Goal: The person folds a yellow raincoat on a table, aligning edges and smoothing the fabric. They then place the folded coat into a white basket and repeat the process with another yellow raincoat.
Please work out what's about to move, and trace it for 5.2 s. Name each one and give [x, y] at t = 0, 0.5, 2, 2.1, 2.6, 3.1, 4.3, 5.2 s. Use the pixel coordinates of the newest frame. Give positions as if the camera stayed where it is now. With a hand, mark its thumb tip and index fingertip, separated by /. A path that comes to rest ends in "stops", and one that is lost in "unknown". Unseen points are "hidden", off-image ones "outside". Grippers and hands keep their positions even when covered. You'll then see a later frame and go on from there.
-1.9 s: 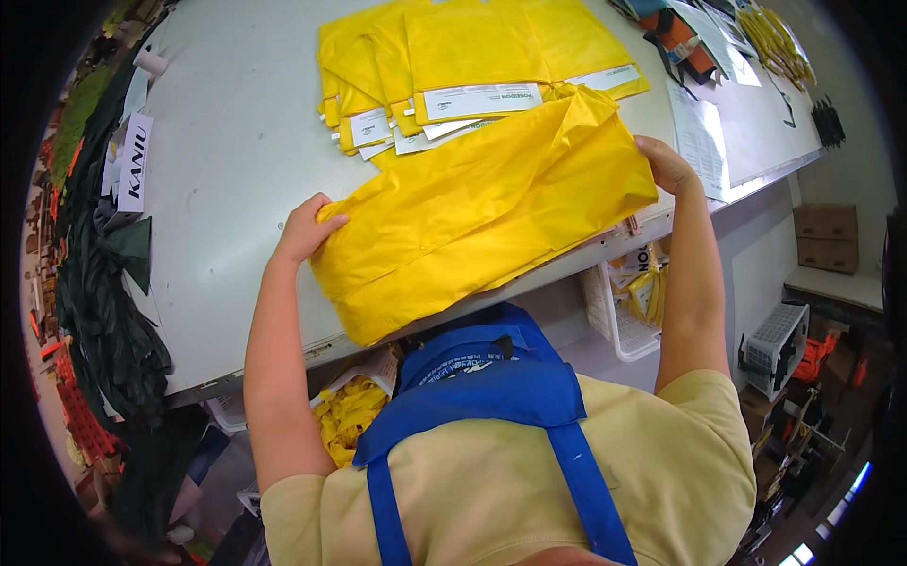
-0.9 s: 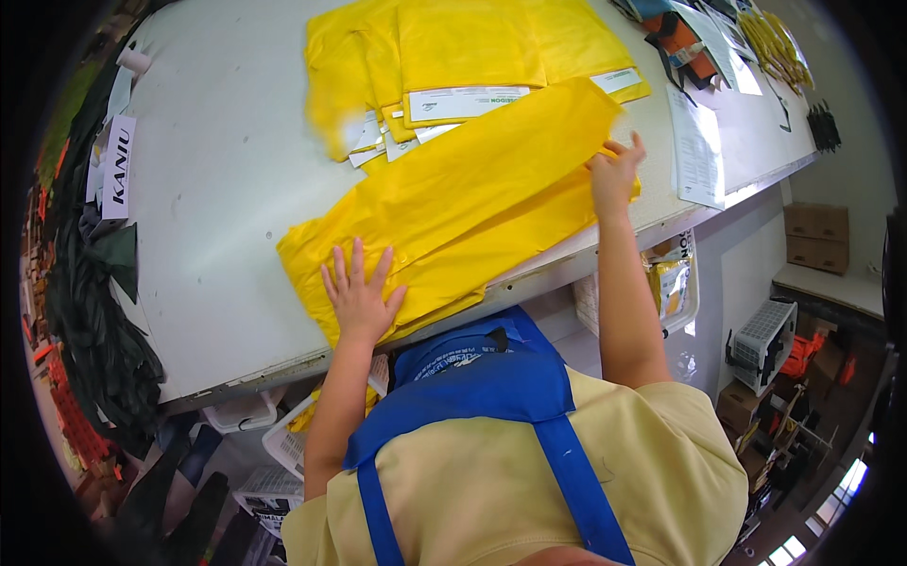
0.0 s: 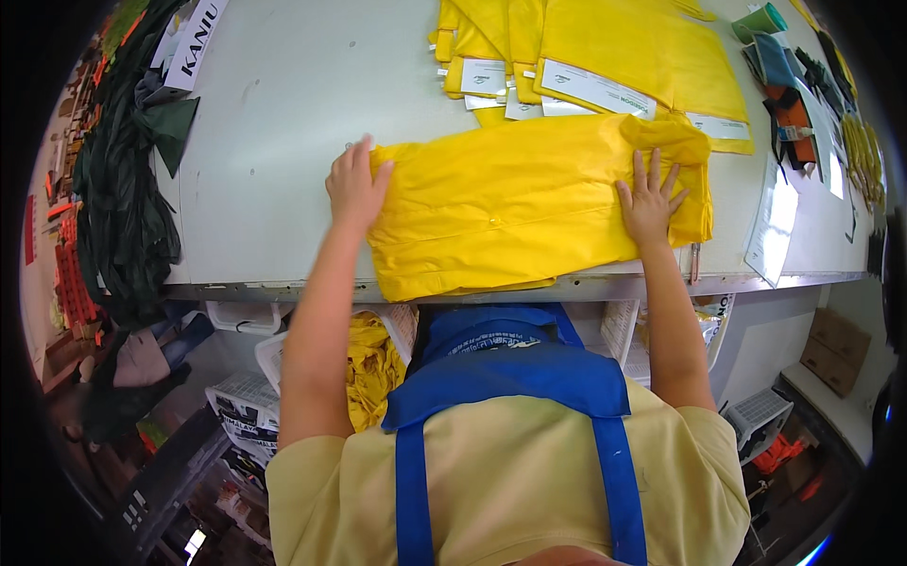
yellow raincoat: [527, 205] [527, 206] [629, 181] [628, 184] [552, 186] [547, 186] [588, 193] [556, 197]
yellow zip pouch with printed front: [493, 116] [493, 116] [493, 116] [493, 116] [493, 116] [493, 116] [493, 116] [436, 185]
left hand: [392, 166]/[374, 143] [372, 225]/[358, 220] [560, 268]/[571, 222] [564, 262]/[560, 216] [518, 249]/[519, 222] [533, 234]/[511, 210] [477, 159]/[480, 151] [455, 247]/[435, 240]
right hand: [620, 182]/[637, 154] [578, 198]/[587, 159] [707, 216]/[702, 211] [703, 204]/[692, 204] [600, 251]/[607, 238] [592, 158]/[604, 151] [594, 243]/[629, 191] [578, 246]/[598, 186]

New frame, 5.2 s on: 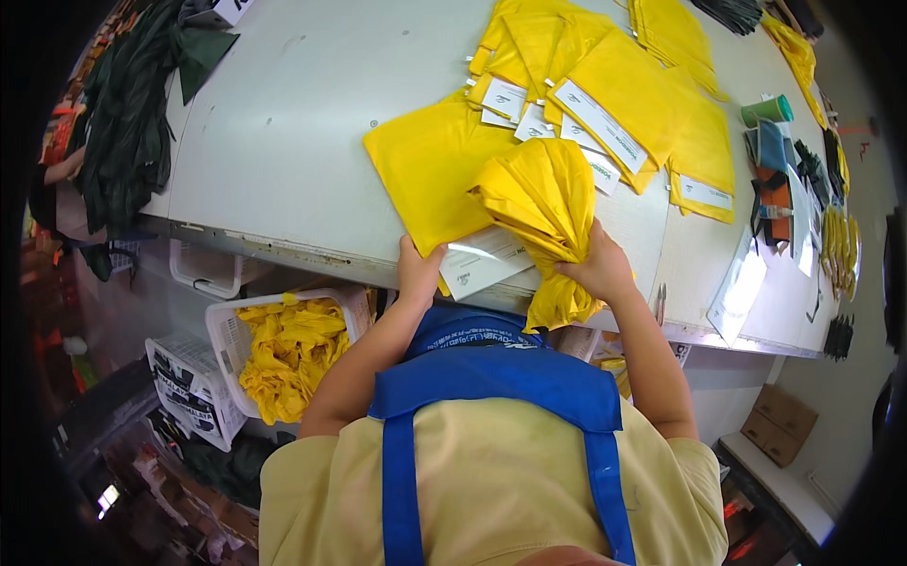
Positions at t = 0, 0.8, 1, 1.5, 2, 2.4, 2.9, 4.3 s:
yellow raincoat: [550, 219] [526, 260] [504, 252] [522, 275] [520, 261] [526, 252] [525, 245] [508, 269]
yellow zip pouch with printed front: [439, 184] [437, 163] [442, 153] [424, 180] [548, 149] [555, 134] [540, 152] [487, 168]
left hand: [443, 246]/[425, 235] [440, 217]/[456, 195] [439, 218]/[461, 195] [508, 218]/[505, 192] [459, 247]/[450, 209] [507, 230]/[491, 181] [489, 269]/[503, 248] [492, 267]/[497, 229]
right hand: [561, 267]/[589, 219] [575, 303]/[570, 253] [554, 289]/[546, 234] [524, 271]/[527, 212] [545, 219]/[556, 188] [552, 210]/[560, 181] [553, 181]/[566, 158] [489, 203]/[495, 168]

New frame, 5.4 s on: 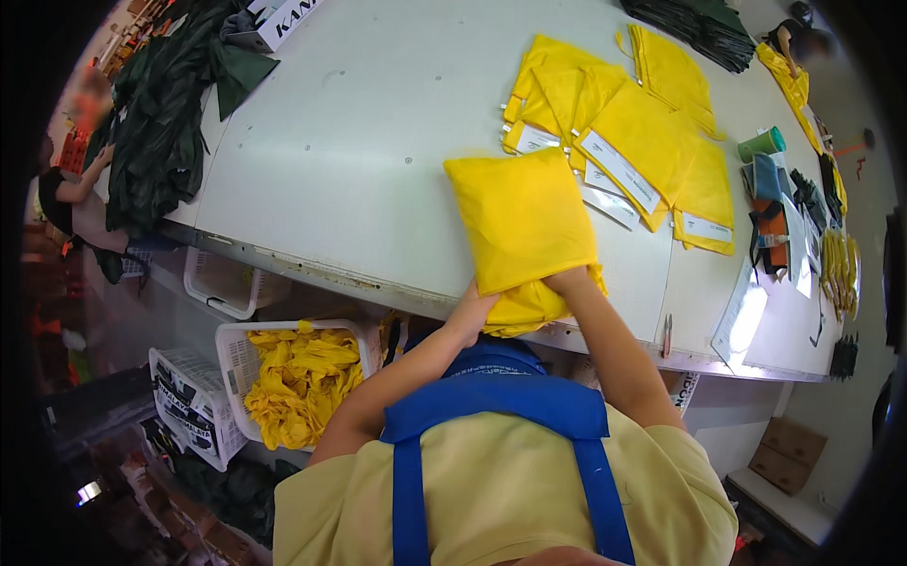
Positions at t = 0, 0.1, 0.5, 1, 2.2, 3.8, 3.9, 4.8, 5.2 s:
yellow raincoat: [524, 307] [495, 311] [447, 277] [471, 272] [489, 276] [495, 279] stops
yellow zip pouch with printed front: [522, 219] [515, 222] [532, 268] [534, 305] [548, 292] [557, 303] [558, 302] [561, 293] [557, 288]
left hand: [507, 288]/[503, 267] [482, 284]/[481, 264] [475, 201]/[480, 172] [473, 250]/[467, 241] [496, 230]/[520, 222] [501, 268]/[499, 264] [500, 268]/[497, 264] [502, 219]/[496, 216] [500, 216]/[496, 213]
right hand: [524, 249]/[530, 216] [500, 272]/[507, 245] [481, 224]/[500, 186] [493, 225]/[513, 195] [517, 241]/[518, 213] [515, 235]/[518, 219] [517, 234]/[522, 218] [523, 220]/[531, 200] [508, 217]/[535, 198]

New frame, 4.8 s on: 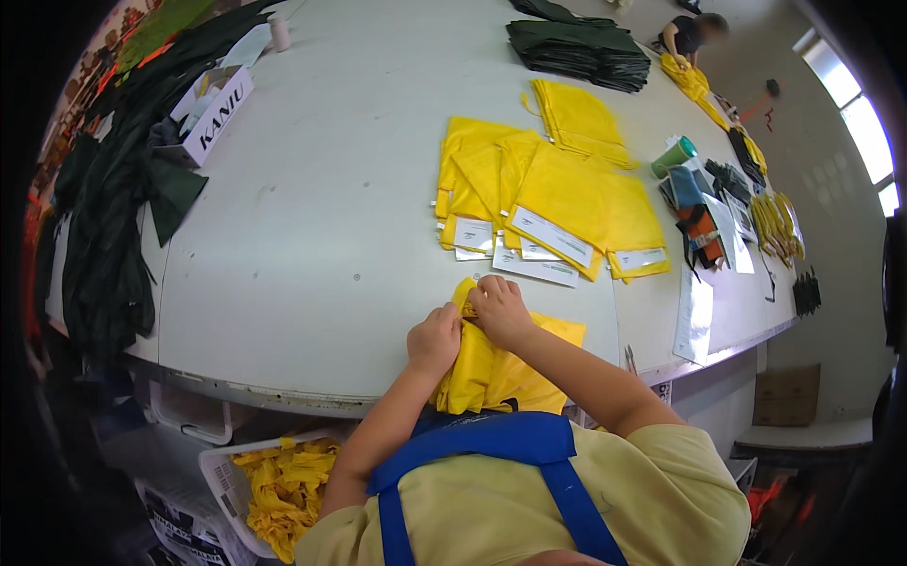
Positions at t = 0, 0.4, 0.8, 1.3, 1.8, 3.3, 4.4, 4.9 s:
yellow raincoat: [471, 368] [470, 368] [468, 356] [473, 327] [473, 337] [485, 310] [467, 309] [458, 312]
yellow zip pouch with printed front: [527, 368] [522, 363] [520, 355] [523, 331] [520, 331] [519, 345] [503, 331] [505, 335]
left hand: [457, 318]/[452, 317] [454, 316]/[451, 314] [430, 358]/[427, 353] [455, 343]/[457, 335] [452, 351]/[448, 344] [465, 330]/[462, 330] [449, 362]/[444, 358] [447, 306]/[439, 300]
right hand: [476, 312]/[478, 292] [460, 311]/[479, 285] [475, 299]/[487, 272] [474, 362]/[481, 319] [473, 358]/[468, 334] [488, 342]/[495, 313] [448, 359]/[451, 307] [453, 342]/[450, 308]

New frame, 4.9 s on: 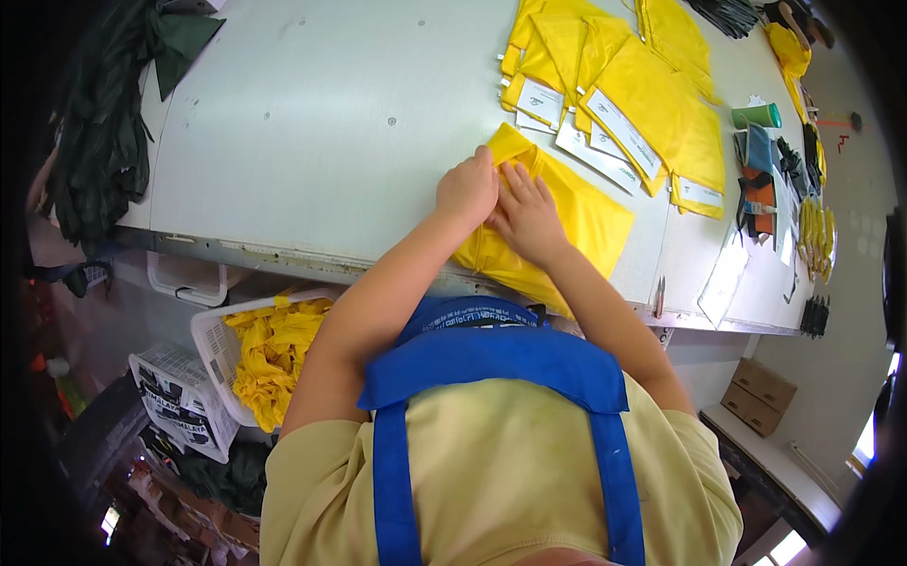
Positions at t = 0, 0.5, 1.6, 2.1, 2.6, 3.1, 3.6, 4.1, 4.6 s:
yellow raincoat: [505, 184] [505, 233] hidden hidden [503, 208] [504, 215] [520, 200] [520, 196] [521, 191]
yellow zip pouch with printed front: [553, 224] [543, 242] [559, 231] stops
left hand: [493, 175]/[484, 166] [490, 209]/[472, 189] [517, 213]/[511, 207] [511, 203]/[506, 198] [480, 219]/[476, 203] [482, 243]/[477, 224] [498, 234]/[494, 226] [499, 223]/[494, 216] [495, 262]/[483, 257]
right hand: [491, 218]/[496, 178] [522, 180]/[520, 165] [495, 236]/[509, 192] [493, 292]/[486, 282] [499, 279]/[496, 269] [489, 267]/[492, 261] [494, 270]/[502, 252] [492, 289]/[491, 283] [501, 254]/[504, 250]

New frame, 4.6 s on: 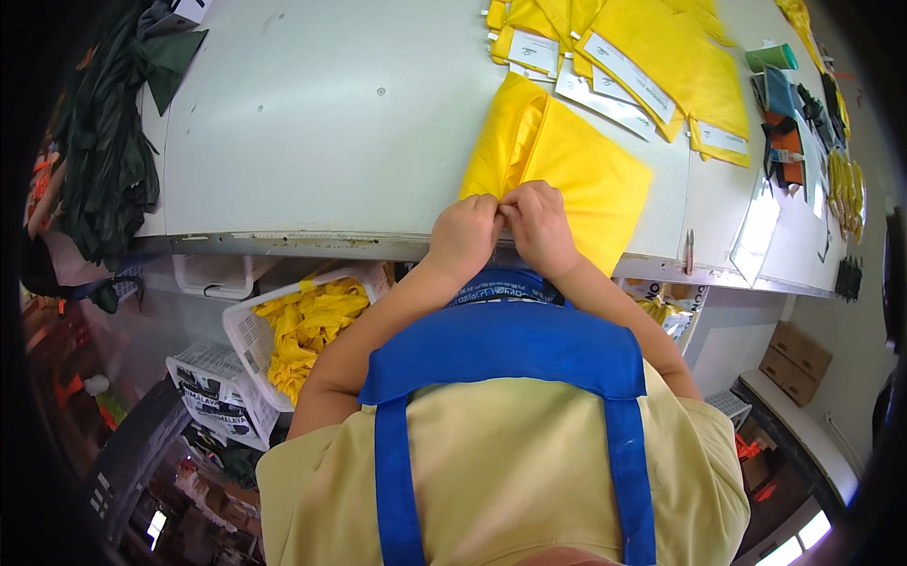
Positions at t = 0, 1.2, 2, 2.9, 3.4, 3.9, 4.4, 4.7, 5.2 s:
yellow zip pouch with printed front: [567, 177] [555, 191] [580, 210] [699, 319] [685, 348] hidden hidden hidden hidden
yellow raincoat: hidden hidden hidden hidden hidden [385, 397] [387, 378] [389, 375] [381, 388]
left hand: [503, 219]/[490, 214] [507, 154]/[485, 145] [552, 172]/[552, 157] [608, 336]/[604, 324] [523, 328]/[520, 313] [422, 355]/[417, 353] [417, 349]/[396, 359] [415, 345]/[407, 354] [404, 383]/[397, 379]
right hand: [507, 210]/[509, 205] [578, 174]/[605, 150] [554, 230]/[616, 197] [702, 344]/[703, 345] [604, 315]/[604, 306] [507, 309]/[501, 288] [387, 186]/[369, 161] [356, 218]/[349, 180] [370, 194]/[353, 172]

